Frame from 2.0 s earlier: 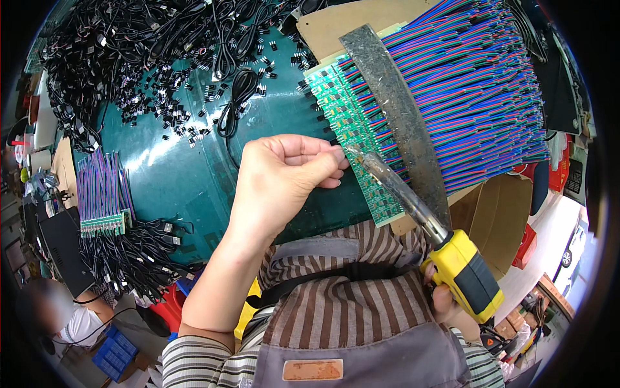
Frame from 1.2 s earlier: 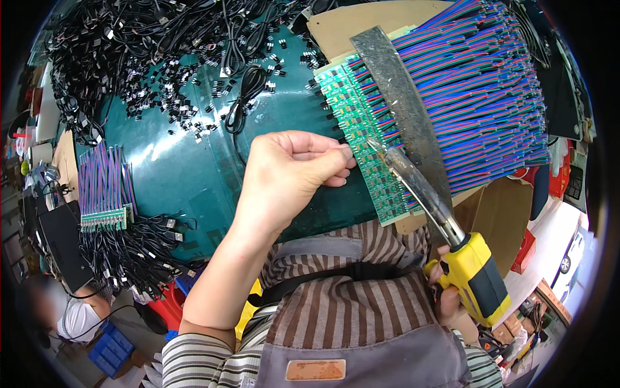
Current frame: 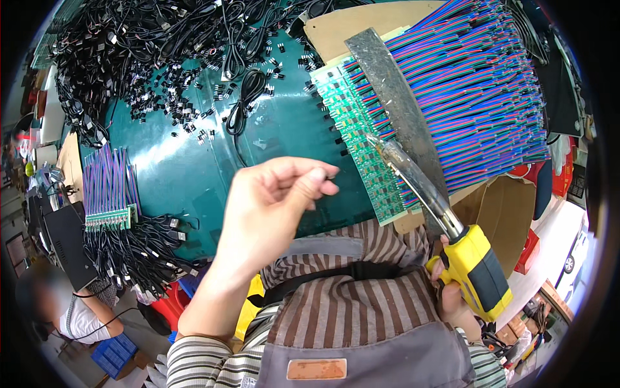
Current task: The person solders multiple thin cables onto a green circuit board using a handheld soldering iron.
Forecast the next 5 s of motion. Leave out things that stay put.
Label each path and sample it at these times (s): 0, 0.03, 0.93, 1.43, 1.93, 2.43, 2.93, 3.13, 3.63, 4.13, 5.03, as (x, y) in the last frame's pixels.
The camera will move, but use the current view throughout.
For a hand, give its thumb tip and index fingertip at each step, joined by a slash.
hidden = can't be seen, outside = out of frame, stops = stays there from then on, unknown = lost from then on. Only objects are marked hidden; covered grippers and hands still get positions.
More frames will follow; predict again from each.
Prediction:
yellow soldering iron gun: (462, 242) (462, 243) (450, 253) (448, 256) (469, 249) (467, 242) (467, 239) (470, 240) (456, 252) (449, 259) (470, 255)
small black pin connector: (329, 177) (336, 179) (354, 165) (355, 166) (353, 164) (347, 164) stops
small black pin connector: hidden hidden hidden hidden hidden (202, 137) (377, 177) (370, 166) (355, 174) (357, 174) (352, 175)
left hand: (313, 167)/(321, 166) (327, 174)/(335, 173) (349, 160)/(347, 163) (348, 159)/(347, 162) (349, 165)/(348, 159) (200, 136)/(193, 137) (357, 181)/(367, 166) (349, 176)/(364, 168) (345, 174)/(343, 170) (347, 174)/(345, 170) (309, 174)/(306, 166)
right hand: (439, 285)/(438, 252) (440, 286)/(439, 251) (430, 287)/(433, 267) (427, 292)/(436, 270) (449, 288)/(442, 268) (450, 284)/(440, 273) (444, 282)/(435, 263) (459, 274)/(443, 263) (434, 288)/(433, 267) (430, 297)/(437, 274) (449, 294)/(443, 269)

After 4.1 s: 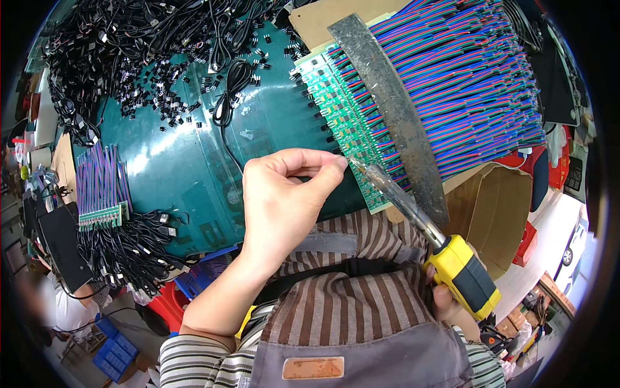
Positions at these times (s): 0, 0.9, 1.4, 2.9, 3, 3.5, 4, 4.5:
yellow soldering iron gun: (446, 250) (468, 245) (464, 241) (446, 254) (446, 253) (451, 258) (552, 263) (537, 270)
small black pin connector: hidden hidden (201, 121) (348, 169) (349, 168) (349, 167) (326, 175) (335, 158)
left hand: (337, 163)/(335, 159) (297, 163)/(294, 156) (196, 122)/(192, 121) (345, 168)/(336, 169) (346, 167)/(336, 170) (346, 165)/(336, 168) (322, 168)/(316, 170) (330, 157)/(328, 153)
right hand: (427, 290)/(434, 266) (448, 286)/(441, 260) (448, 278)/(437, 257) (431, 287)/(434, 264) (429, 286)/(434, 263) (431, 291)/(433, 274) (523, 281)/(531, 242) (500, 295)/(512, 247)

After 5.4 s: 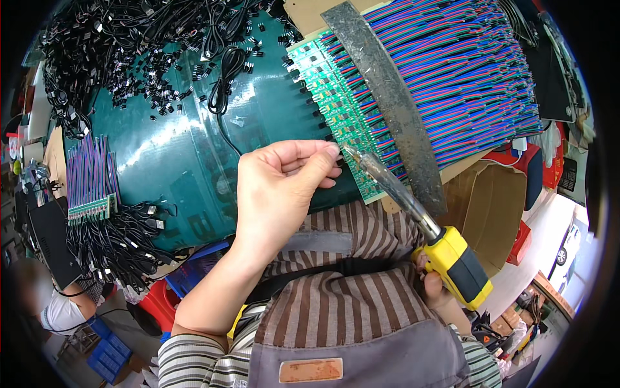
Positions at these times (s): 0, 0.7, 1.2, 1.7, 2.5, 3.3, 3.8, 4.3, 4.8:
yellow soldering iron gun: (441, 242) (452, 248) (458, 240) (472, 224) (449, 236) (452, 243) (446, 255) (445, 257) (471, 247)
small black pin connector: hidden hidden hidden hidden (314, 149) (349, 172) stops
left hand: (334, 146)/(332, 148) (332, 147)/(332, 147) (332, 146)/(333, 148) (304, 154)/(299, 146) (304, 152)/(301, 142) (342, 178)/(338, 171) (342, 168)/(338, 169) (342, 169)/(336, 168) (345, 171)/(344, 170)
right hand: (415, 272)/(420, 257) (424, 282)/(422, 259) (434, 277)/(430, 247) (456, 270)/(445, 223) (431, 269)/(423, 257) (431, 278)/(429, 257) (430, 285)/(431, 265) (424, 287)/(426, 271) (458, 286)/(453, 235)

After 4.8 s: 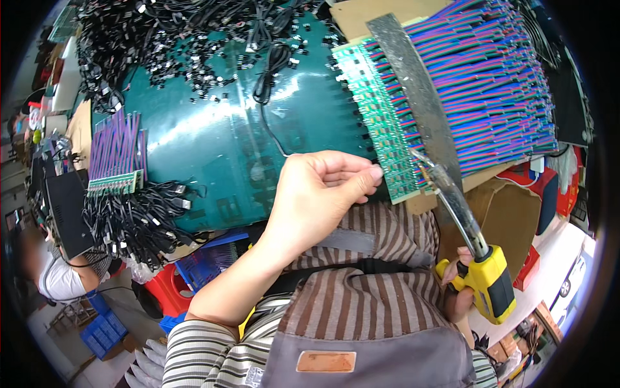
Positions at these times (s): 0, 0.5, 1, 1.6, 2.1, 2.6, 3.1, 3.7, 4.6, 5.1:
yellow soldering iron gun: (482, 259) (479, 249) (481, 249) (462, 266) (455, 266) (461, 271) (482, 261) (544, 280) (485, 289) (453, 275)
small black pin connector: hidden (234, 91) (404, 187) (379, 181) (379, 180) (379, 179) (381, 182) hidden hidden hidden
small black pin connector: hidden hidden hidden hidden hidden hidden hidden (232, 101) (374, 190) (378, 188)
left hand: (375, 170)/(373, 170) (227, 94)/(213, 95) (390, 186)/(396, 180) (373, 178)/(370, 179) (374, 178)/(369, 179) (372, 177)/(370, 177) (362, 188)/(359, 181) (226, 103)/(222, 99) (369, 187)/(369, 188) (374, 184)/(369, 188)
right hand: (467, 296)/(467, 247) (469, 287)/(463, 244) (461, 295)/(461, 243) (440, 292)/(441, 274) (438, 295)/(440, 279) (437, 299)/(439, 282) (460, 298)/(460, 251) (513, 303)/(526, 258) (457, 304)/(459, 276) (435, 297)/(441, 280)

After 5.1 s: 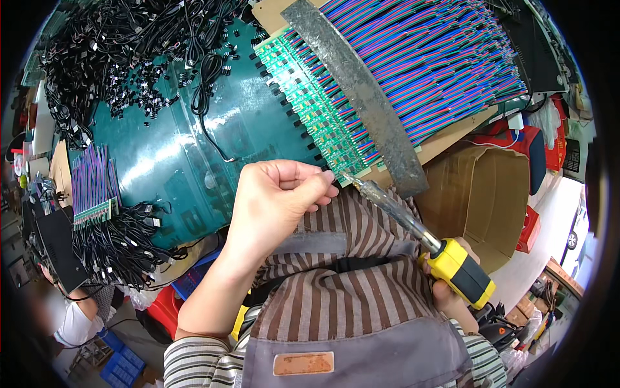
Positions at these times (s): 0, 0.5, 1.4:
yellow soldering iron gun: (442, 252) (439, 251) (454, 244)
left hand: (328, 172)/(326, 177) (329, 173)/(327, 176) (320, 187)/(320, 184)
right hand: (427, 278)/(430, 259) (428, 277)/(429, 257) (446, 279)/(433, 254)

